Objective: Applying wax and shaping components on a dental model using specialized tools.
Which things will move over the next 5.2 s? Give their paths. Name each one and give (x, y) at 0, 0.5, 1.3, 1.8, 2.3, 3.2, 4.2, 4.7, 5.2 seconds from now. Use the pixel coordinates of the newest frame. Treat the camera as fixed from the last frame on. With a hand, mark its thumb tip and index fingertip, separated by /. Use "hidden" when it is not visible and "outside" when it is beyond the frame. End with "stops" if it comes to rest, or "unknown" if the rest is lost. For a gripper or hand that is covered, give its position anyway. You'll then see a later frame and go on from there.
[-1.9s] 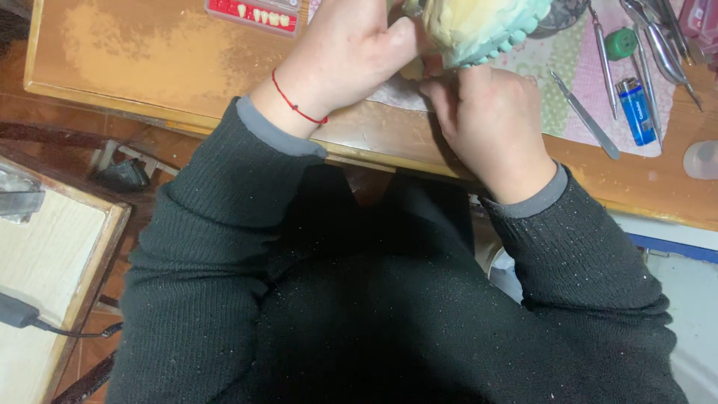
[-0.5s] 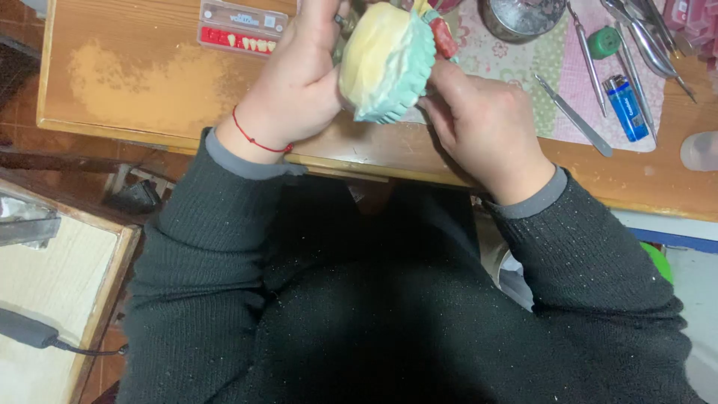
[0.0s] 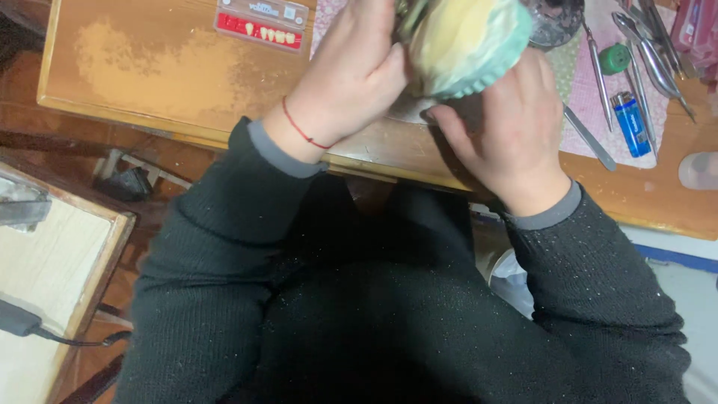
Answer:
dental articulator with yellow and teal plaster casts: (454, 39) (462, 28) (457, 28) (436, 51) (475, 84) (497, 101) (567, 103) (587, 105) (575, 118)
left hand: (396, 42)/outside (405, 27)/(409, 5) (404, 27)/(406, 5) (417, 48)/outside (482, 42)/(511, 0) (498, 47)/(518, 33) (523, 127)/(574, 20) (537, 137)/(611, 78) (551, 175)/(605, 176)
right hand: (442, 110)/(476, 55) (430, 96)/(439, 31) (421, 95)/(427, 33) (439, 145)/(554, 40) (444, 189)/(527, 50) (499, 175)/(529, 40) (596, 181)/(564, 37) (609, 152)/(568, 42) (586, 144)/(549, 49)

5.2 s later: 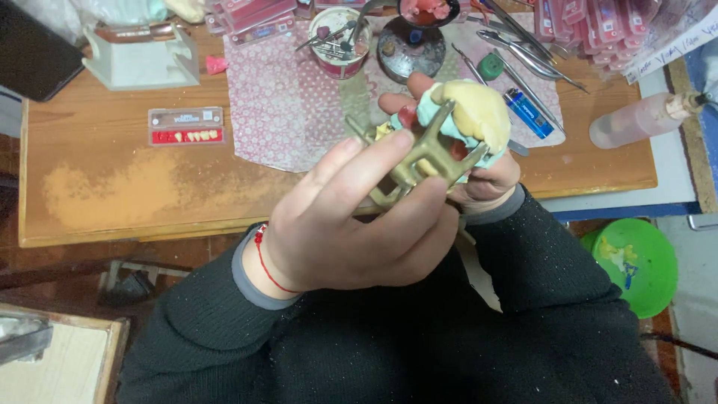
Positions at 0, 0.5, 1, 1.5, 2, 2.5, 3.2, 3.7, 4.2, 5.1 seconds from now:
dental articulator with yellow and teal plaster casts: (438, 143) (428, 142) (430, 139) (402, 122) (379, 128) (365, 147) (356, 149) (342, 142) (336, 137) (365, 85)
slim metal wax spatula: (472, 70) (472, 70) (472, 70) (472, 70) (472, 70) (472, 70) (472, 70) (472, 70) (498, 86) (499, 68)
left hand: (417, 208)/(446, 202) (403, 207)/(438, 206) (386, 195)/(392, 175) (362, 130)/(385, 77) (372, 132)/(296, 29) (379, 152)/(363, 92) (363, 164)/(350, 106) (351, 155)/(335, 100) (346, 150)/(329, 94) (384, 98)/(359, 25)
right hand: (468, 154)/(417, 79) (455, 156)/(413, 82) (439, 184)/(432, 85) (407, 169)/(429, 76) (410, 173)/(436, 90) (431, 139)/(469, 53) (513, 134)/(509, 134) (526, 114)/(524, 118) (519, 112)/(521, 105) (519, 58)/(497, 54)

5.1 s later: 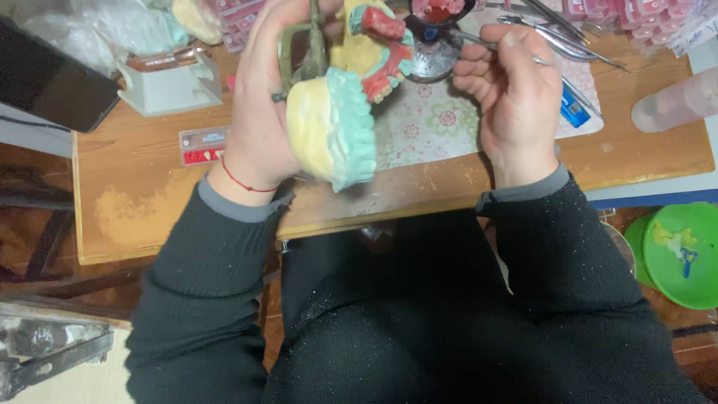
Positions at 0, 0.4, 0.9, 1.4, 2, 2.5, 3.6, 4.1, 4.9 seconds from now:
dental articulator with yellow and teal plaster casts: (339, 81) (330, 98) (339, 106) (340, 105) (339, 98) stops
slim metal wax spatula: (501, 47) (506, 42) (514, 41) (517, 43) stops
left hand: (361, 91)/(324, 24) (344, 94)/(321, 40) (352, 104)/(327, 46) (353, 103)/(329, 41) (359, 98)/(329, 48) (352, 96)/(325, 45) (355, 93)/(326, 42) (357, 93)/(326, 41) (363, 101)/(324, 44)
right hand: (517, 34)/(495, 32) (522, 25)/(493, 22) (527, 31)/(506, 23) (532, 36)/(505, 30) (535, 32)/(508, 30) (534, 31)/(508, 32) (537, 37)/(510, 32) stops

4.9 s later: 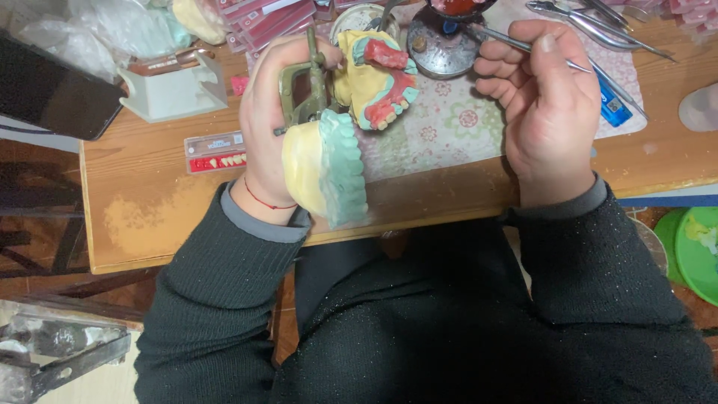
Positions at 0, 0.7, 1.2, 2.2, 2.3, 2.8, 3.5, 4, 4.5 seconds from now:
slim metal wax spatula: (533, 48) (532, 49) (532, 48) (472, 126) (470, 123) (457, 128) (451, 133) (448, 132) (527, 86)
left hand: (365, 119)/(322, 63) (357, 114)/(323, 62) (359, 114)/(322, 62) (361, 118)/(317, 55) (360, 116)/(318, 60) (360, 117)/(317, 66) (358, 112)/(313, 63) (359, 112)/(314, 62) (355, 111)/(312, 49)
right hand: (551, 42)/(521, 37) (552, 40)/(522, 37) (551, 41)/(521, 37) (506, 132)/(468, 119) (500, 130)/(463, 115) (481, 134)/(451, 122) (473, 140)/(445, 129) (470, 140)/(441, 130) (557, 83)/(525, 82)

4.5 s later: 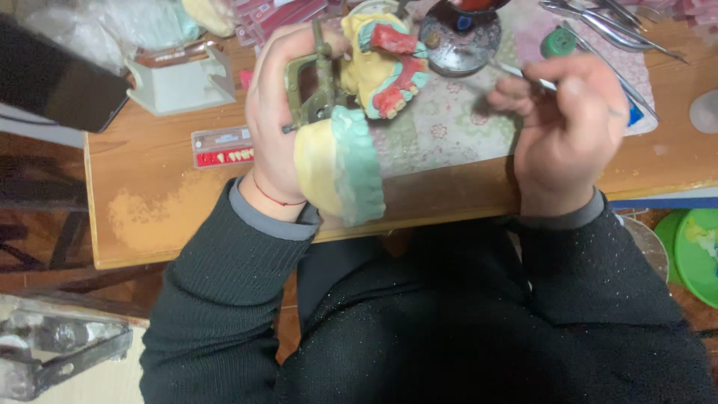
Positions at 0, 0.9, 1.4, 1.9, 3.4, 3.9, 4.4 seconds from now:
slim metal wax spatula: (544, 83) (542, 51) (546, 53) (550, 52) (549, 53) (549, 52) (479, 118)
left hand: (371, 104)/(328, 39) (357, 89)/(326, 35) (353, 86)/(327, 41) (354, 85)/(327, 41) (360, 87)/(330, 42) (362, 89)/(331, 43) (369, 102)/(324, 38)
right hand: (576, 81)/(542, 79) (562, 38)/(527, 27) (565, 41)/(535, 28) (569, 40)/(538, 27) (572, 42)/(541, 29) (571, 41)/(541, 29) (495, 124)/(465, 115)

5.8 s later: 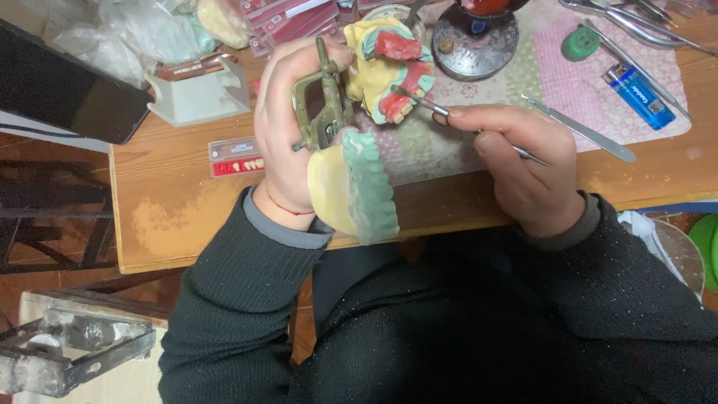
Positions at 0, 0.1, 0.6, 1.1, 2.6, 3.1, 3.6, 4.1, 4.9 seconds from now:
slim metal wax spatula: (471, 126) (472, 125) (479, 126) (478, 141) (489, 133) (494, 131) (496, 126) (481, 131) (489, 138)
left hand: (368, 122)/(332, 51) (367, 123)/(331, 53) (367, 123)/(327, 57) (369, 119)/(330, 57) (379, 110)/(339, 57) (383, 113)/(338, 56) (382, 112)/(338, 56) (390, 116)/(341, 56) (392, 113)/(343, 59)
right hand: (481, 132)/(459, 119) (485, 131)/(462, 116) (491, 132)/(471, 117) (489, 143)/(469, 130) (494, 139)/(479, 121) (499, 141)/(481, 123) (502, 136)/(481, 120) (482, 138)/(470, 119) (499, 139)/(483, 124)

